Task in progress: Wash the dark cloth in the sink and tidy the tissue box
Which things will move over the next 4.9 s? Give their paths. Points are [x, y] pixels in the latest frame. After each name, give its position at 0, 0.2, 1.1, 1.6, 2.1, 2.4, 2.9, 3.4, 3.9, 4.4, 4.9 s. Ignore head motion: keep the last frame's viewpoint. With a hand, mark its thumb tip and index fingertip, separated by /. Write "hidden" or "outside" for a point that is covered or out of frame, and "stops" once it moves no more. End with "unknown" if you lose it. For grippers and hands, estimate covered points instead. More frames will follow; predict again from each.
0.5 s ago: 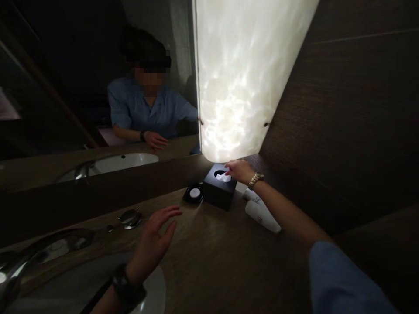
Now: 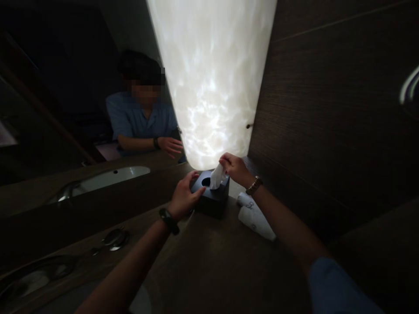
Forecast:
white tissue: [218, 176] [221, 168] [191, 228] outside outside [268, 196] [209, 183] [207, 181] [209, 182] [216, 188] [216, 188]
rolled white towel: [256, 224] [256, 224] [256, 224] [256, 224] [256, 224] [256, 224] [256, 224] [256, 224] [256, 224] [252, 224] [241, 223]
rolled white towel: [245, 201] [245, 201] [245, 201] [245, 201] [245, 201] [245, 201] [245, 201] [245, 201] [245, 201] [245, 206] [248, 212]
left hand: [205, 187]/[198, 173] [219, 175]/[214, 172] [136, 232]/[150, 230] outside/[144, 303] outside [204, 205]/[204, 186] [188, 174]/[188, 170] [202, 180]/[204, 179] [211, 173]/[210, 174] [201, 185]/[201, 182] [200, 186]/[200, 183]
right hand: [218, 161]/[219, 165] [221, 149]/[222, 153] [238, 225]/[236, 225] outside outside/[214, 289] [289, 199]/[292, 204] [201, 192]/[200, 191] [210, 184]/[210, 171] [214, 183]/[216, 174] [236, 210]/[237, 203] [253, 230]/[243, 217]

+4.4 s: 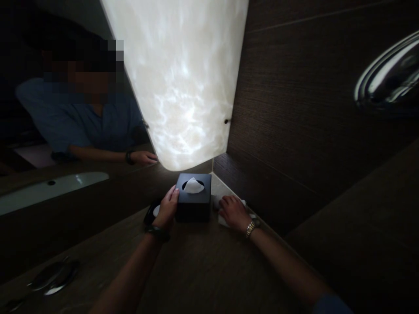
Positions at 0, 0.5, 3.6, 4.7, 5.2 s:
black tissue box: [194, 197] [192, 199] [122, 269] stops
rolled white towel: [233, 222] [223, 223] outside stops
rolled white towel: [226, 204] [230, 212] stops
right hand: [217, 210]/[218, 202] [235, 227]/[224, 216] outside outside unknown

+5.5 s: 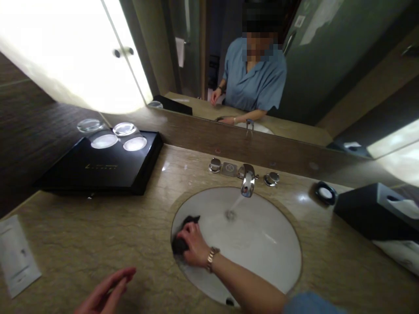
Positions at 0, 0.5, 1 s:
dark cloth: [183, 237] [240, 217] [240, 220]
right hand: [189, 247]/[183, 233] [235, 227]/[229, 215] [227, 202]/[226, 209]

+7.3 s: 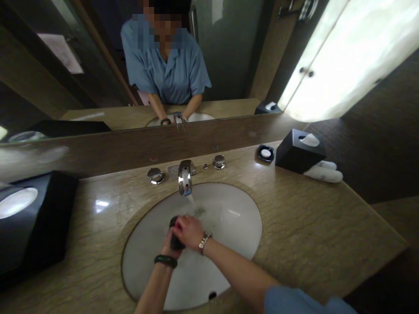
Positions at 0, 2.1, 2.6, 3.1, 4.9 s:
dark cloth: [176, 234] [208, 200] [188, 230] [189, 241] [186, 232]
left hand: [173, 223]/[180, 220] [204, 193]/[204, 193] [165, 218]/[163, 212] [185, 224]/[185, 220] [171, 226]/[173, 230]
right hand: [172, 229]/[176, 227] [212, 170]/[207, 158] [214, 212]/[211, 200] [174, 230]/[176, 227] [192, 217]/[191, 215]

